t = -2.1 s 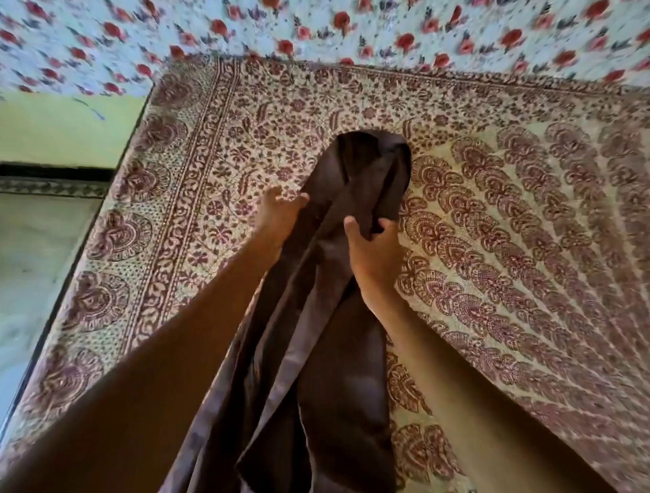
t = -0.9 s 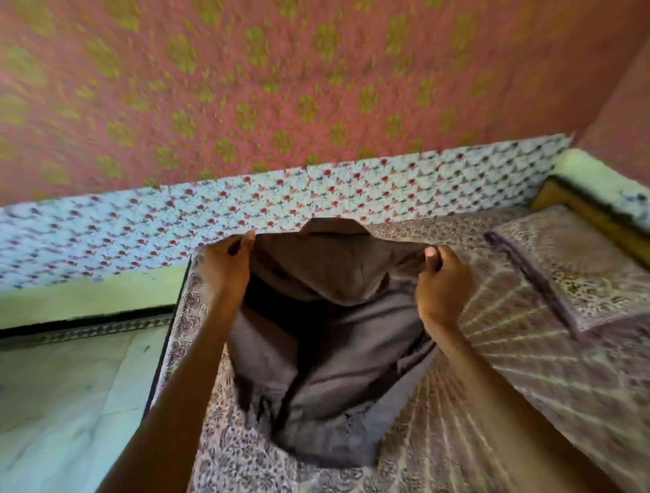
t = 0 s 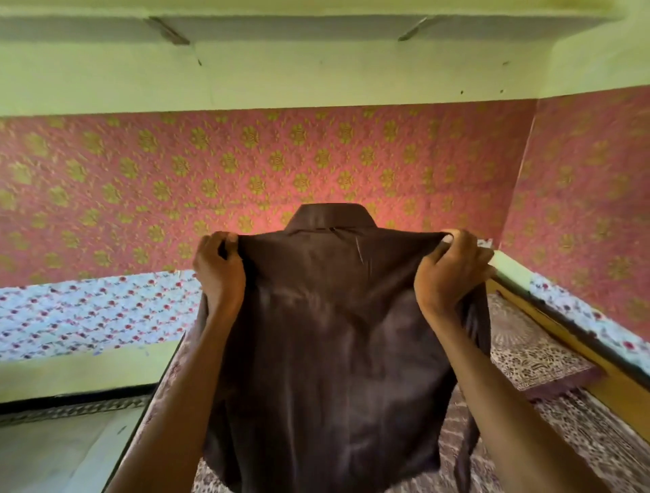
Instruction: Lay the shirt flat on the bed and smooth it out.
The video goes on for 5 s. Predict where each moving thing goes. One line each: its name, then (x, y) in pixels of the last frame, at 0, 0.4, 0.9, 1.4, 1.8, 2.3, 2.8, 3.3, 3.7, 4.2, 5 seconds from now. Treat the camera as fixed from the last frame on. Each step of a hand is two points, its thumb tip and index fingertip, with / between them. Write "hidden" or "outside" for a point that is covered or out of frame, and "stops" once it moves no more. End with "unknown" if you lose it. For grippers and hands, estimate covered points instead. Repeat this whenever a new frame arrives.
dark brown long-sleeved shirt: (335, 356) (338, 365) (335, 415) (335, 433) (338, 405) (340, 402) (341, 396) (347, 403) (346, 403) (338, 395) (342, 397)
left hand: (227, 236)/(232, 242) (210, 258)/(223, 267) (282, 348)/(279, 352) (299, 385)/(295, 384) (296, 362)/(300, 357) (300, 353)/(298, 357) (324, 353)/(323, 349) (356, 372)/(349, 358) (357, 368)/(349, 355) (376, 386)/(368, 368) (375, 395)/(369, 382)
right hand: (452, 242)/(448, 238) (471, 262)/(460, 255) (391, 341)/(398, 335) (384, 384)/(380, 379) (375, 360)/(372, 355) (372, 354)/(371, 355) (374, 358)/(381, 356) (386, 355)/(389, 356) (391, 357)/(393, 356) (406, 371)/(407, 379) (400, 390)/(402, 393)

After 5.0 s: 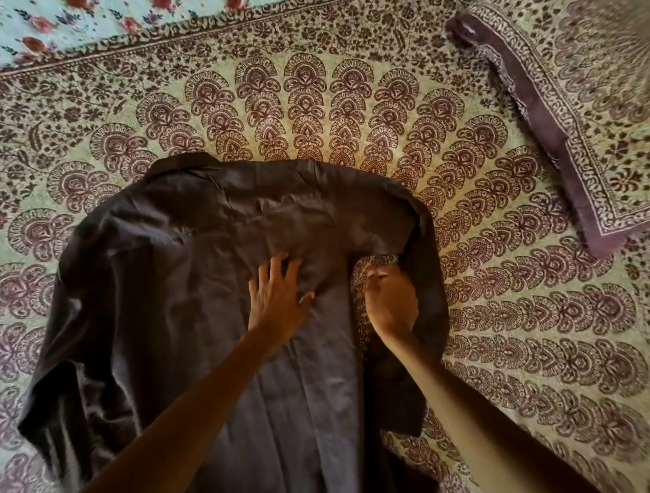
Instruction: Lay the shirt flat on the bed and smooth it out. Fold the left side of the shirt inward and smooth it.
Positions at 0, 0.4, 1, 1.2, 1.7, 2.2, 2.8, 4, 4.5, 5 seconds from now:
dark brown long-sleeved shirt: (232, 325) (228, 329) (234, 370) (222, 395) (235, 424) (263, 423) (264, 395) (272, 406) (249, 425) (219, 435)
left hand: (314, 292)/(298, 257) (327, 295)/(305, 257) (333, 403)/(325, 383) (344, 445)/(330, 423) (364, 465)/(347, 434) outside/(382, 464) (372, 460)/(364, 382) outside outside outside
right hand: (372, 271)/(375, 271) (436, 268)/(440, 245) (382, 422)/(385, 388) (366, 469)/(382, 450) outside outside (418, 344)/(422, 347) outside outside outside

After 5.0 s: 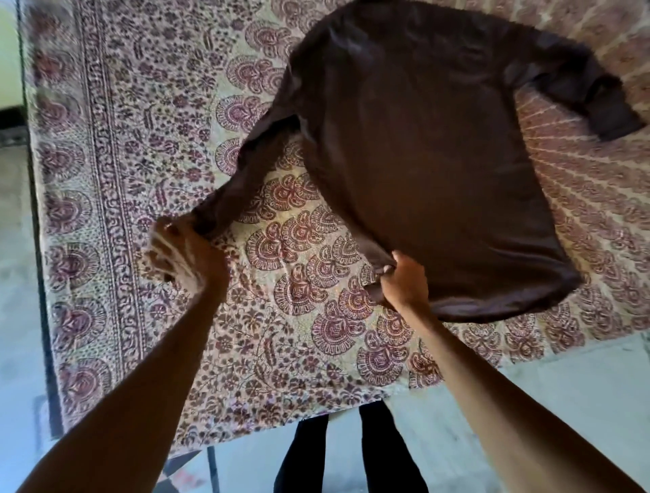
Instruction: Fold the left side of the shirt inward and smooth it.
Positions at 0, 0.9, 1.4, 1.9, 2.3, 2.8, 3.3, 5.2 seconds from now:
dark brown long-sleeved shirt: (421, 163) (429, 169) (439, 173) (430, 183) (427, 181) (439, 184) (443, 180) (436, 188)
left hand: (208, 250)/(189, 226) (343, 307)/(352, 309) (352, 317)/(354, 319) (334, 314)/(315, 303) (444, 367)/(448, 318) (428, 315)/(441, 296) (441, 318)/(448, 290) (331, 325)/(326, 327)
right hand: (389, 268)/(392, 257) (420, 307)/(422, 294) (456, 305)/(436, 299) (477, 333)/(467, 333) (513, 287)/(513, 305) (491, 306)/(500, 309) (489, 303)/(490, 308) (423, 343)/(420, 355)

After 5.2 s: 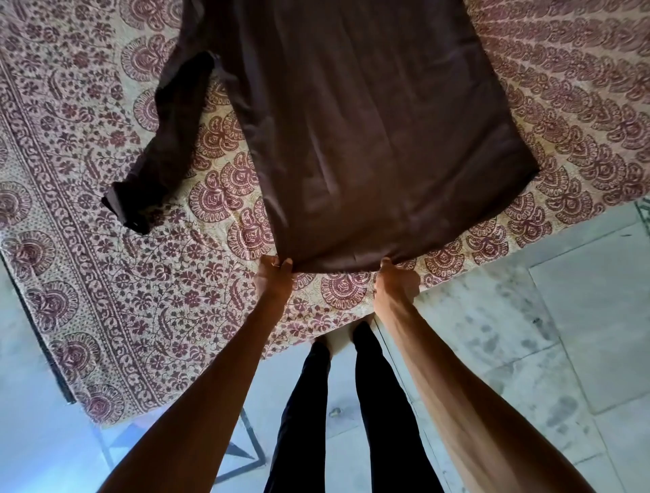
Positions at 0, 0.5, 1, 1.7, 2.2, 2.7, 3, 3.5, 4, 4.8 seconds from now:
dark brown long-sleeved shirt: (361, 92) (349, 92) (352, 83) (381, 56) (389, 45) (362, 51) (362, 51) (336, 22) outside (316, 4)
left hand: (287, 262)/(282, 264) (284, 257)/(266, 244) (319, 244)/(330, 221) (463, 192)/(476, 152) (466, 202)/(478, 170) (415, 144)/(413, 148) (281, 65)/(288, 64) outside outside outside
right hand: (382, 262)/(384, 274) (355, 250)/(366, 237) (399, 237)/(406, 208) (535, 172)/(537, 164) (541, 169)/(550, 154) (480, 156)/(479, 143) (351, 75)/(355, 80) outside outside outside

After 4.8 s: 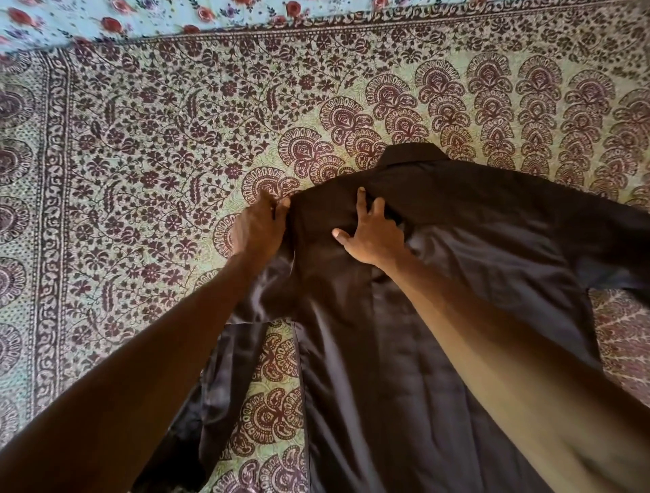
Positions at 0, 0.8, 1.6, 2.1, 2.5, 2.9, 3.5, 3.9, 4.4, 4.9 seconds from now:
dark brown long-sleeved shirt: (437, 325) (444, 328) (440, 341) (424, 334) (415, 361) (371, 367) (280, 368) (296, 347) (440, 312) (415, 303)
left hand: (287, 197)/(275, 203) (302, 319)/(294, 289) (238, 356)/(189, 334) (197, 395)/(186, 390) (27, 344)/(26, 346) (17, 385)/(4, 393) outside outside (210, 299)/(210, 268) (101, 295)/(70, 275)
right hand: (334, 230)/(362, 189) (324, 255)/(349, 215) (282, 335)/(295, 293) (271, 332)/(296, 289) (270, 329)/(296, 281) (202, 352)/(181, 321) (94, 354)/(71, 343) (77, 363)/(79, 338) (258, 267)/(266, 236) (256, 260)/(268, 229)

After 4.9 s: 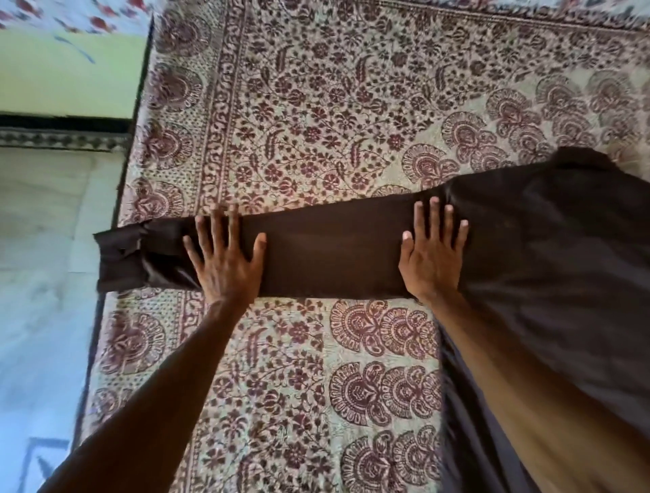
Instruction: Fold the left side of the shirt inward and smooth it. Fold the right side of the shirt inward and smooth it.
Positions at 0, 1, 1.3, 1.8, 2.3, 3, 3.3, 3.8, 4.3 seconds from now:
dark brown long-sleeved shirt: (569, 310) (591, 384) (591, 384) (591, 384) (521, 332) (634, 323) (635, 321) (553, 312) (532, 311)
left hand: (260, 239)/(232, 213) (247, 286)/(257, 279) (437, 377)/(443, 368) outside outside outside outside outside outside
right hand: (412, 235)/(428, 207) (336, 284)/(330, 265) (515, 398)/(510, 390) outside outside outside outside outside outside

